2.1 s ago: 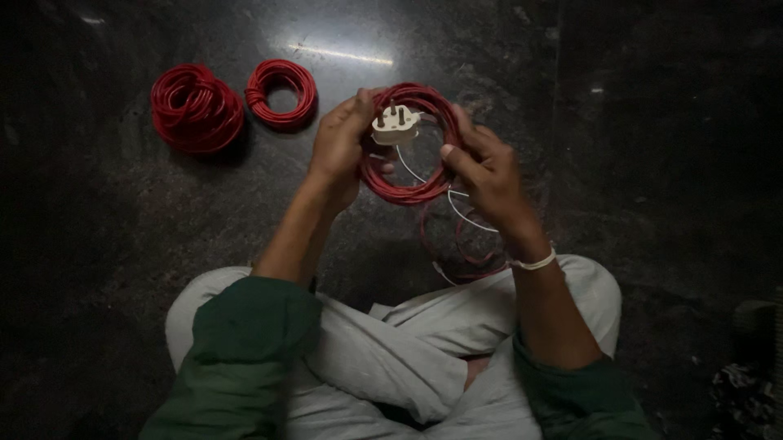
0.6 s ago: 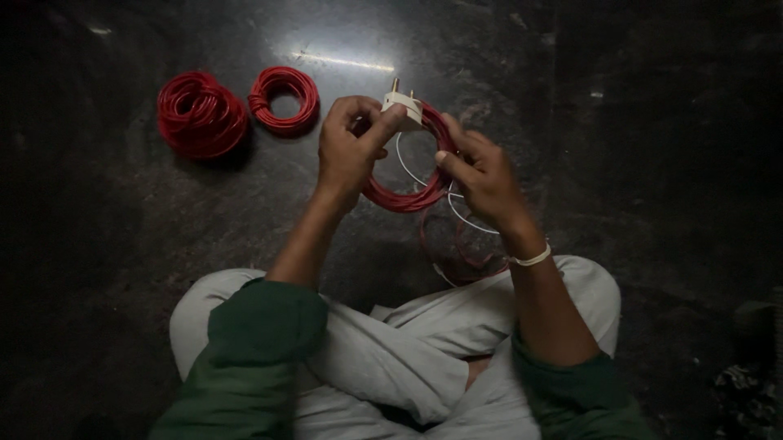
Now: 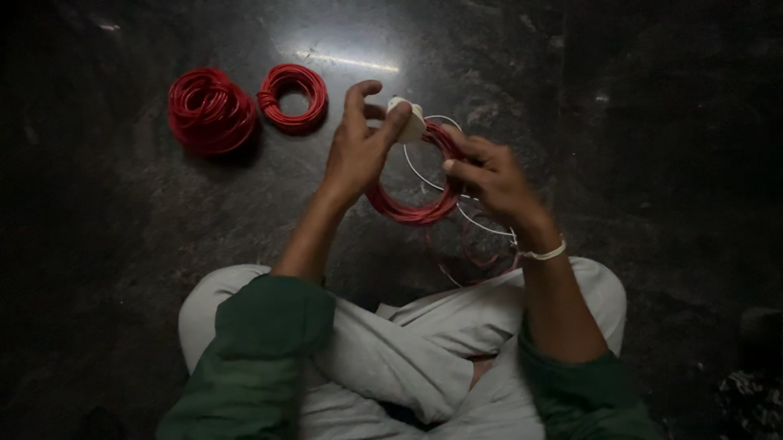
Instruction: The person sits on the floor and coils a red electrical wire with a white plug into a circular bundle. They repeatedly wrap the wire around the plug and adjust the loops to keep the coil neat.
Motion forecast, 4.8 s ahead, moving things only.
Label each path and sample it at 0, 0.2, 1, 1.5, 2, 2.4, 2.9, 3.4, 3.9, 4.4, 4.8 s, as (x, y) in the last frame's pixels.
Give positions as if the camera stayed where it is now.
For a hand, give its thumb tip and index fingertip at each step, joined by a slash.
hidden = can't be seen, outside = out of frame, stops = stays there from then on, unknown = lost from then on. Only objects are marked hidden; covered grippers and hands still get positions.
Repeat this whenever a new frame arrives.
red wire coil with white plug: (412, 169) (415, 175) (417, 174) (423, 194) (430, 204) (409, 171) (365, 141) (363, 157) (374, 138) (372, 147) (375, 146)
left hand: (404, 107)/(376, 87) (430, 162)/(408, 113) (427, 138)/(405, 113) (403, 133)/(408, 122) (429, 159)/(449, 147) (397, 128)/(413, 126) (361, 106)/(373, 93) (364, 126)/(380, 113) (347, 90)/(364, 80) (356, 105)/(372, 92) (355, 102)/(373, 91)
right hand: (445, 164)/(436, 132) (449, 167)/(437, 133) (438, 153)/(432, 120) (441, 170)/(426, 140) (442, 182)/(419, 157) (463, 161)/(453, 129) (452, 168)/(442, 151) (526, 130)/(527, 124) (496, 147)/(496, 143) (454, 163)/(451, 130) (455, 159)/(440, 141)

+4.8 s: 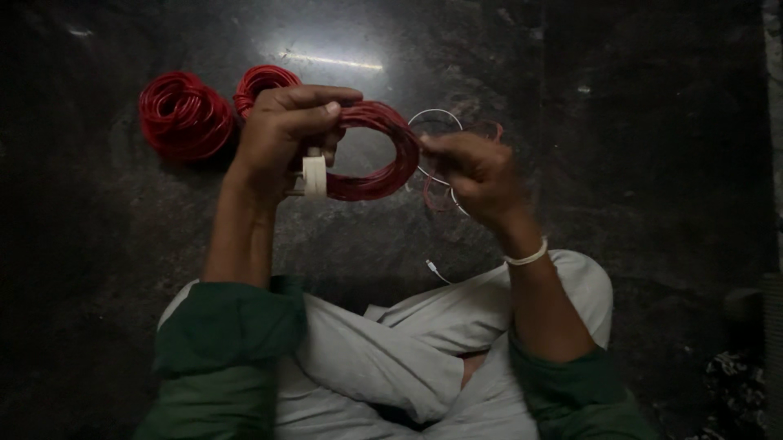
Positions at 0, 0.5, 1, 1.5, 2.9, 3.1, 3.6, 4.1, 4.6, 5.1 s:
red wire coil with white plug: (360, 150) (357, 131) (356, 125) (339, 103) (402, 146) (399, 156) (406, 173) (406, 169) (408, 169) (411, 179)
left hand: (337, 107)/(355, 95) (316, 84)/(336, 71) (305, 75)/(329, 59) (279, 58)/(301, 40) (363, 101)/(387, 102) (373, 109)/(390, 104) (388, 128)/(397, 120) (384, 116)/(401, 122) (386, 117)/(402, 123) (397, 133)/(409, 130)
right hand: (441, 159)/(425, 142) (457, 158)/(448, 147) (492, 145)/(483, 133) (490, 141)/(486, 126) (450, 144)/(454, 104) (443, 149)/(443, 108) (437, 156)/(434, 119) (441, 155)/(439, 114) (435, 160)/(435, 114) (439, 164)/(435, 124)

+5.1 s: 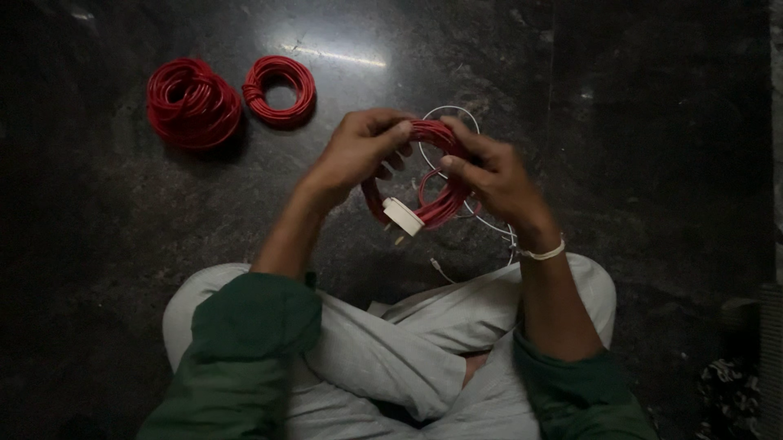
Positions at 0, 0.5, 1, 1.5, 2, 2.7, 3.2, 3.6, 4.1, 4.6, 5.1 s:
red wire coil with white plug: (416, 175) (410, 175) (362, 142) (352, 123) (352, 117) (355, 111) (355, 107) (369, 120) (371, 125) (367, 126) (370, 116)
left hand: (404, 128)/(416, 126) (400, 124)/(412, 122) (341, 87)/(354, 84) (321, 64)/(335, 60) (318, 56)/(332, 54) (313, 54)/(331, 49) (310, 51)/(326, 43) (334, 63)/(348, 56) (338, 70)/(352, 63) (333, 68)/(349, 63) (317, 58)/(339, 58)
right hand: (446, 161)/(443, 120) (435, 164)/(434, 120) (442, 171)/(426, 147) (443, 173)/(424, 162) (486, 137)/(481, 126) (460, 142)/(451, 131) (460, 139)/(456, 125) (457, 135)/(449, 124) (455, 137)/(448, 121) (458, 142)/(451, 126) (438, 144)/(436, 107)

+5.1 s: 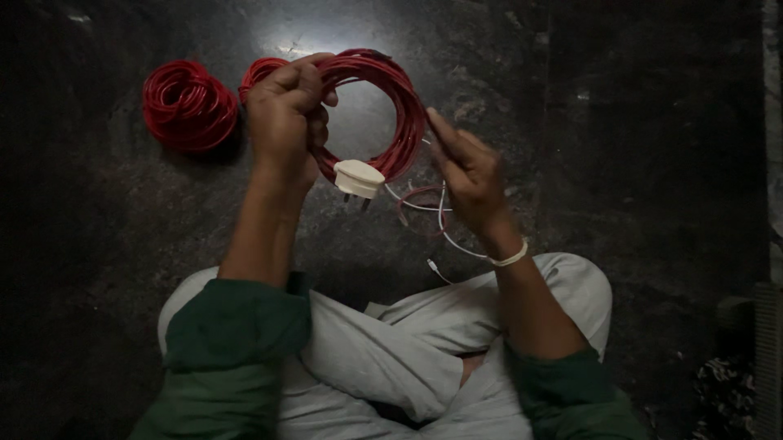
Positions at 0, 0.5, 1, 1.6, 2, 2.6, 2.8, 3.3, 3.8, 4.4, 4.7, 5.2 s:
red wire coil with white plug: (366, 117) (393, 127) (396, 128) (405, 140) (395, 136) (329, 93) (335, 99) (333, 95) (321, 95) (337, 86) (415, 42) (391, 76)
left hand: (312, 60)/(334, 60) (335, 79)/(355, 74) (337, 87)/(356, 83) (365, 82)/(380, 103) (359, 78)/(376, 78) (260, 33)/(273, 48) (271, 53)/(281, 54) (266, 38)/(292, 55) (260, 36)/(283, 41) (288, 23)/(305, 39) outside (357, 5)/(370, 27)
right hand: (434, 145)/(431, 108) (433, 142)/(446, 104) (431, 140)/(444, 102) (442, 140)/(446, 106) (446, 146)/(446, 105) (493, 116)/(490, 101) (494, 114)/(491, 98) (511, 109)/(512, 91) (470, 116)/(471, 98) (449, 111)/(450, 108) (485, 100)/(479, 99) (486, 116)/(482, 118)

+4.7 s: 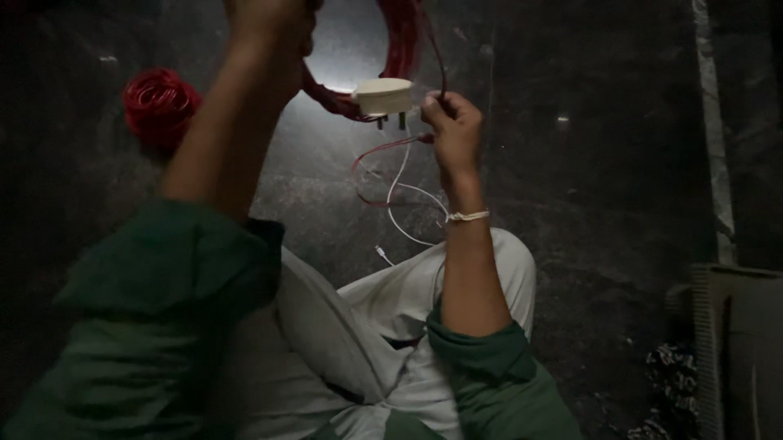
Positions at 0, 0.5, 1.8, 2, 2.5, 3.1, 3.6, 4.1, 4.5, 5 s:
red wire coil with white plug: (355, 46) (336, 80) (364, 104) (363, 106) (326, 93) (330, 91) (326, 80) (321, 67) (314, 67) (334, 58)
left hand: outside (292, 14)/(307, 33) (331, 37)/(344, 39) (333, 39)/(348, 42) (291, 23)/(306, 22) (294, 22)/(308, 18) (283, 16)/(297, 11) (274, 6)/(292, 7) (266, 1)/outside outside
right hand: (429, 98)/(424, 97) (431, 113)/(428, 116) (442, 103)/(437, 91) (457, 103)/(451, 85) (453, 112)/(448, 97) (401, 130)/(393, 120) (516, 86)/(514, 75) (489, 94)/(486, 81) (461, 102)/(461, 90) (424, 125)/(419, 121)

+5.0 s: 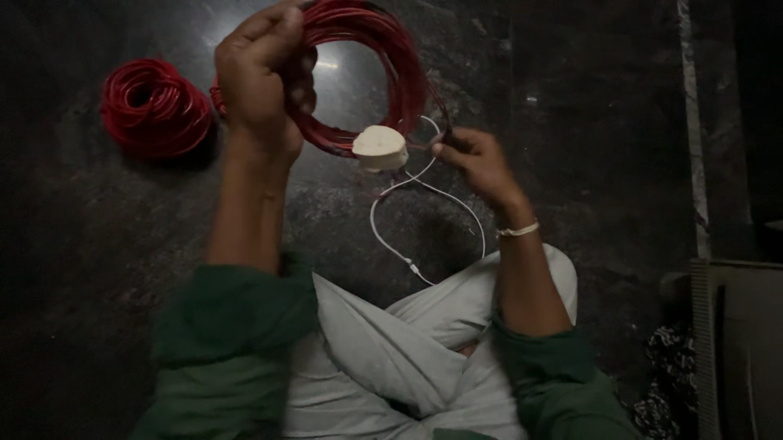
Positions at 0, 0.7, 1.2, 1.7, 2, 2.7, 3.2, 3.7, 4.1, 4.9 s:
red wire coil with white plug: (352, 79) (339, 85) (342, 87) (335, 89) (335, 90) (332, 93) (331, 92) (333, 93) (351, 106) (351, 119)
thin white cable: (415, 181) (415, 181) (417, 173) (420, 180) (421, 181) (436, 176) (473, 159) (470, 168) (445, 187) (445, 187)
left hand: (289, 17)/(308, 9) (275, 20)/(297, 16) (282, 23)/(301, 21) (282, 28)/(295, 47) (282, 30)/(291, 59) (283, 37)/(290, 65) (280, 36)/(284, 67) (280, 40)/(284, 65) (313, 39)/(321, 64) (327, 53)/(338, 44)
right hand: (437, 146)/(432, 142) (475, 128)/(479, 109) (415, 182)/(411, 169) (387, 187)/(382, 172) (393, 186)/(381, 179) (402, 177)/(396, 168) (422, 163)/(423, 159) (462, 168)/(447, 163) (437, 131)/(443, 100) (426, 130)/(419, 120)

